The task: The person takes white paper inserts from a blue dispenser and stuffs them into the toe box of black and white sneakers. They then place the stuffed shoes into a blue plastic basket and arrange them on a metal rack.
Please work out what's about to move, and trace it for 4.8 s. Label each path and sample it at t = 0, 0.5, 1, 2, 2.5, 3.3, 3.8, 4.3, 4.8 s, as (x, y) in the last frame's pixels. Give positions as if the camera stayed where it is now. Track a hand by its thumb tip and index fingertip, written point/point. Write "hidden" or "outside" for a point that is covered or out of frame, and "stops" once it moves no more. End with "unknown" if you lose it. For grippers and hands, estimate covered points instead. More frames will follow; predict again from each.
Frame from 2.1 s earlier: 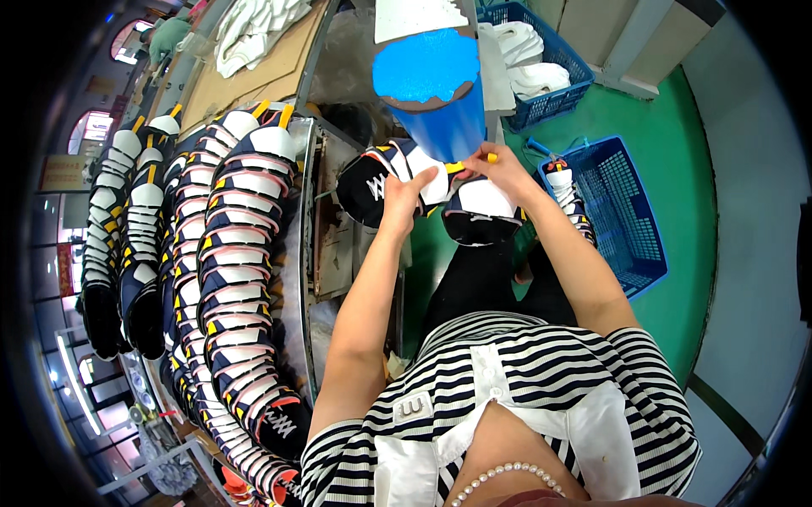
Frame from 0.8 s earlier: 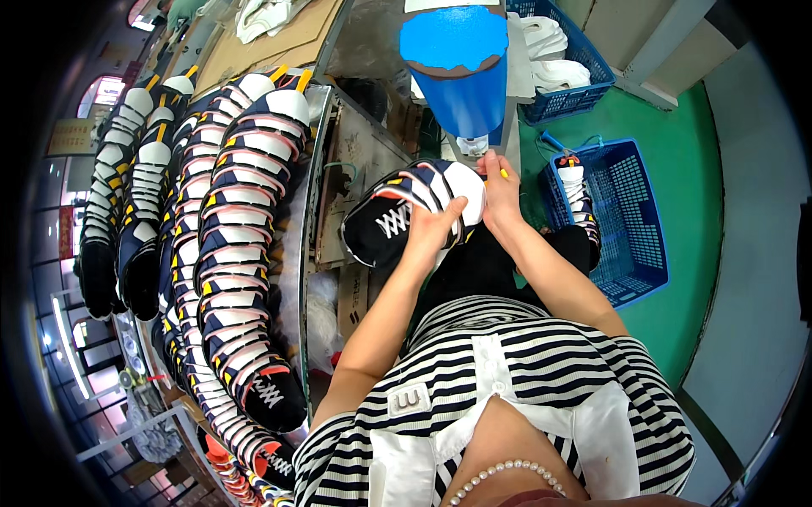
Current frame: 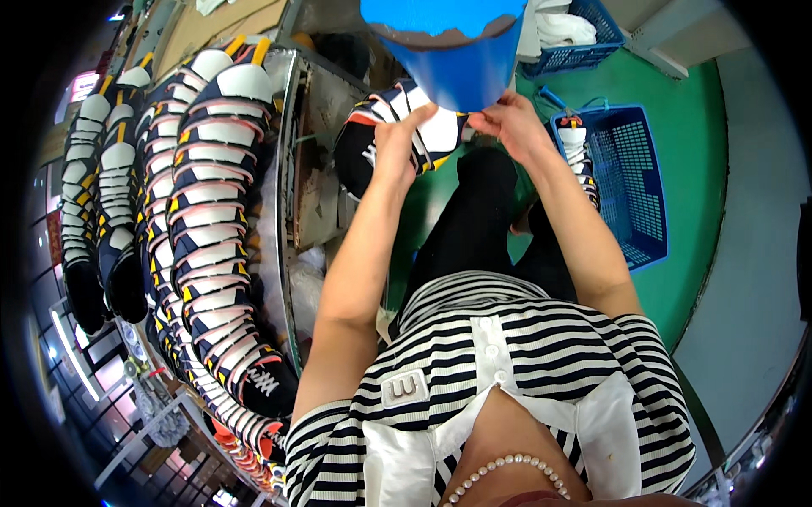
navy and white sneaker upper: (391, 139) (360, 245) (260, 394) hidden hidden hidden hidden hidden hidden
navy and white sneaker upper: (434, 127) (369, 216) (236, 367) hidden hidden hidden hidden hidden hidden
stack of nested sneaker uppers: (577, 158) (577, 158) (577, 158) (577, 158) (577, 158) (605, 142) (602, 143) (639, 140) (694, 256)
left hand: (432, 108)/(430, 100) (349, 222)/(354, 207) (233, 367)/(232, 367) (311, 341)/(291, 329) (334, 335)/(327, 327) (587, 137)/(592, 109) (572, 145)/(583, 120) (633, 177)/(656, 157) (698, 135)/(690, 123)
right hand: (481, 96)/(485, 102) (486, 112)/(482, 112) (485, 166)/(483, 166) (586, 229)/(581, 228) (581, 221)/(578, 221) (581, 202)/(577, 206) (575, 183)/(577, 190) (605, 188)/(599, 183) (669, 264)/(645, 252)

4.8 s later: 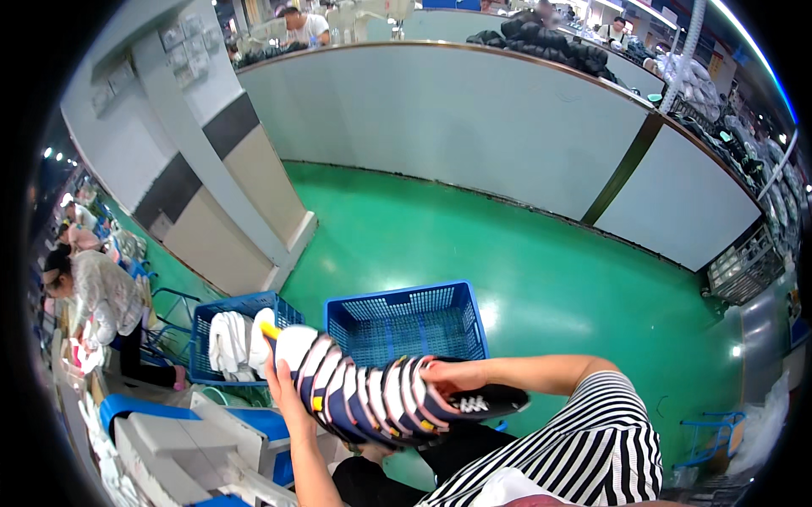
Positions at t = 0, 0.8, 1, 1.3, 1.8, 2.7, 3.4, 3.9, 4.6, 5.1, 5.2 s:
stack of nested sneaker uppers: (381, 395) (388, 492) (399, 485) (409, 484) outside outside outside outside (399, 480) stops
nested pair of sneaker uppers: hidden hidden hidden hidden hidden hidden hidden hidden hidden (396, 436) (373, 439)
left hand: (284, 369)/(284, 354) (360, 495)/(370, 489) (365, 491)/(380, 486) (384, 486)/(403, 480) outside outside outside outside unknown
right hand: (416, 377)/(410, 397) (385, 490)/(375, 482) (399, 469)/(382, 453) (405, 469)/(389, 445) outside outside (304, 492)/(303, 493) (291, 506)/(294, 504) (398, 454)/(368, 447) (342, 428)/(340, 435) (314, 423)/(313, 437)

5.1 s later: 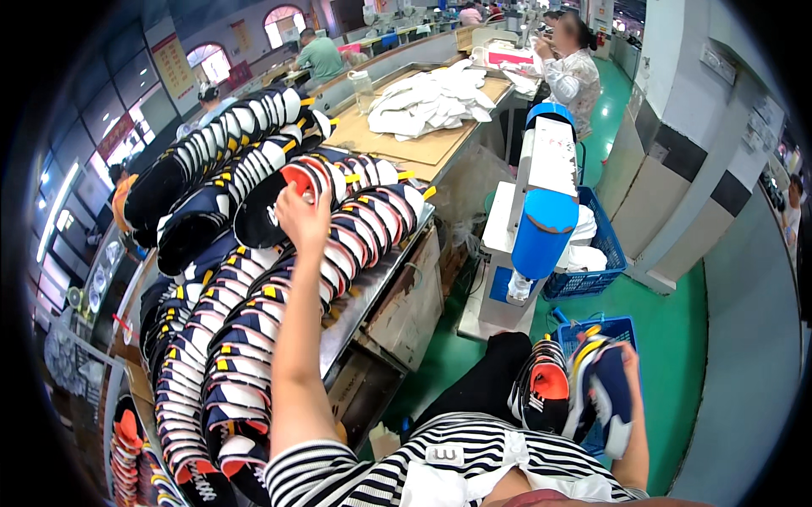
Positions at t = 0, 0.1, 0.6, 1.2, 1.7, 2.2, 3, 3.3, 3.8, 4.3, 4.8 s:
nested pair of sneaker uppers: (601, 390) (610, 372) (524, 332) (464, 326) (482, 302) (498, 304) (472, 301) (482, 284) (476, 331) (231, 251) (272, 228)
left hand: (335, 195)/(308, 191) (417, 255)/(406, 241) (530, 366)/(530, 334) (486, 323)/(491, 323) (503, 292)/(501, 295) (506, 274)/(511, 277) (506, 304)/(502, 293) (500, 278)/(500, 275) (476, 304)/(476, 305) (279, 198)/(272, 209) (319, 246)/(305, 238)
right hand: (613, 348)/(604, 346) (628, 327)/(612, 324) (550, 320)/(572, 305) (513, 310)/(516, 300) (503, 303)/(512, 300) (529, 288)/(524, 291) (523, 299)/(522, 301) (527, 286)/(524, 291) (547, 375)/(555, 355) (549, 375)/(556, 365) (578, 323)/(604, 308)

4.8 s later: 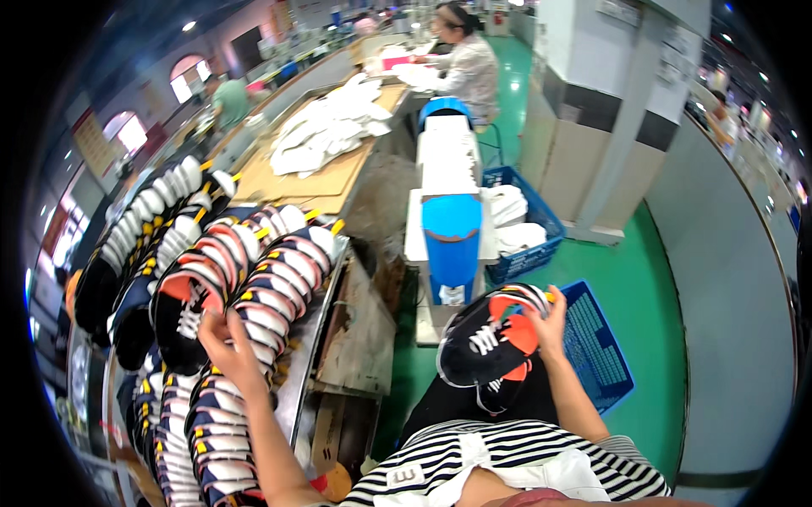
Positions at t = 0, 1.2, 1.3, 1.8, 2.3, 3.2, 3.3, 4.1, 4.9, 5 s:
stack of nested sneaker uppers: (505, 387) (505, 387) (505, 387) (505, 387) (505, 387) (508, 382) (507, 379) (505, 350) stops
nested pair of sneaker uppers: (193, 311) (223, 288) stops
nested pair of sneaker uppers: (492, 335) (427, 324) (431, 328) (426, 353) (400, 303) (219, 366) (196, 360) (175, 331) stops
navy and white sneaker upper: hidden hidden hidden hidden hidden hidden hidden (455, 360) (433, 364) (430, 361)
navy and white sneaker upper: hidden hidden hidden hidden hidden hidden hidden (489, 328) (439, 327) (439, 327)
left hand: (237, 318)/(224, 313) (437, 299)/(439, 300) (436, 292)/(440, 290) (418, 340)/(416, 345) (432, 294)/(428, 286) (219, 367)/(198, 345) (203, 360)/(185, 343) (439, 367)/(453, 356) (434, 344)/(443, 345) (435, 340)/(446, 345)
right hand: (522, 311)/(545, 288) (458, 300)/(455, 303) (459, 296)/(460, 300) (482, 303)/(482, 303) (459, 291)/(459, 296) (525, 351)/(524, 333) (527, 351)/(527, 333) (475, 344)/(520, 296) (448, 348)/(449, 349) (450, 351)/(460, 342)

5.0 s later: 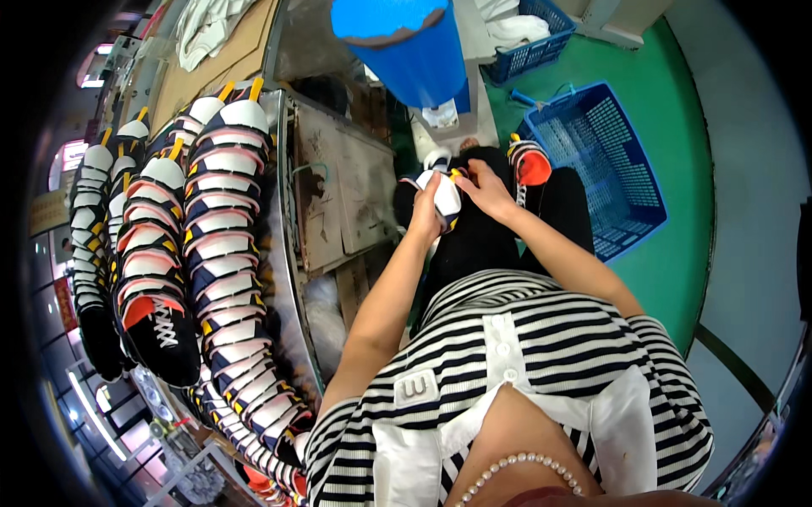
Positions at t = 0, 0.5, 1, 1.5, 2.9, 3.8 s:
stack of nested sneaker uppers: (528, 175) (528, 175) (528, 175) (537, 126) (461, 157) (414, 173)
navy and white sneaker upper: (431, 198) (372, 140) (405, 167) (466, 198) (352, 150) (361, 216)
left hand: (432, 172)/(447, 173) (417, 128)/(417, 121) (378, 148)/(394, 142) (503, 171)/(503, 172) (419, 129)/(415, 120) (439, 172)/(425, 157)
right hand: (454, 182)/(464, 165) (448, 115)/(445, 119) (513, 142)/(507, 116) (546, 115)/(570, 88) (445, 111)/(446, 112) (449, 131)/(447, 136)

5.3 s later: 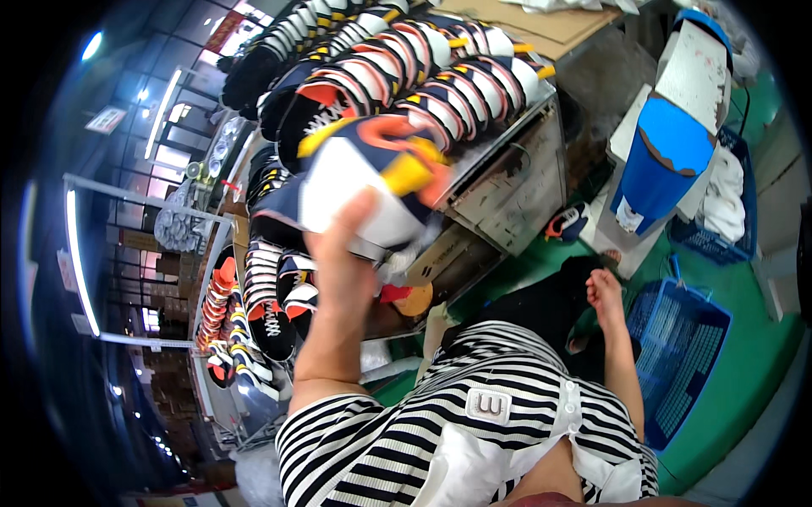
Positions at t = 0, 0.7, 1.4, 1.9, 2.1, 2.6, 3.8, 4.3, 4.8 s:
stack of nested sneaker uppers: (374, 190) (309, 126) hidden hidden hidden hidden hidden hidden hidden
navy and white sneaker upper: (324, 196) (285, 169) hidden hidden hidden hidden (282, 178) stops
navy and white sneaker upper: (567, 223) (567, 223) (567, 223) (560, 219) (564, 232) (627, 337) (575, 200) (584, 193) (603, 253)
left hand: (370, 184)/(363, 154) (285, 135)/(303, 137) (551, 262)/(550, 259) (556, 231)/(555, 221) (562, 239)/(560, 228) (606, 322)/(611, 306) (605, 228)/(609, 221) (616, 205)/(620, 204) (622, 211)/(626, 215)
right hand: (598, 272)/(594, 273) (569, 336)/(566, 338) (572, 332)/(567, 331) (607, 359)/(603, 355) (607, 354)/(603, 350) (615, 348)/(607, 343) (623, 239)/(622, 238) (639, 222)/(637, 221) (652, 245)/(652, 246)

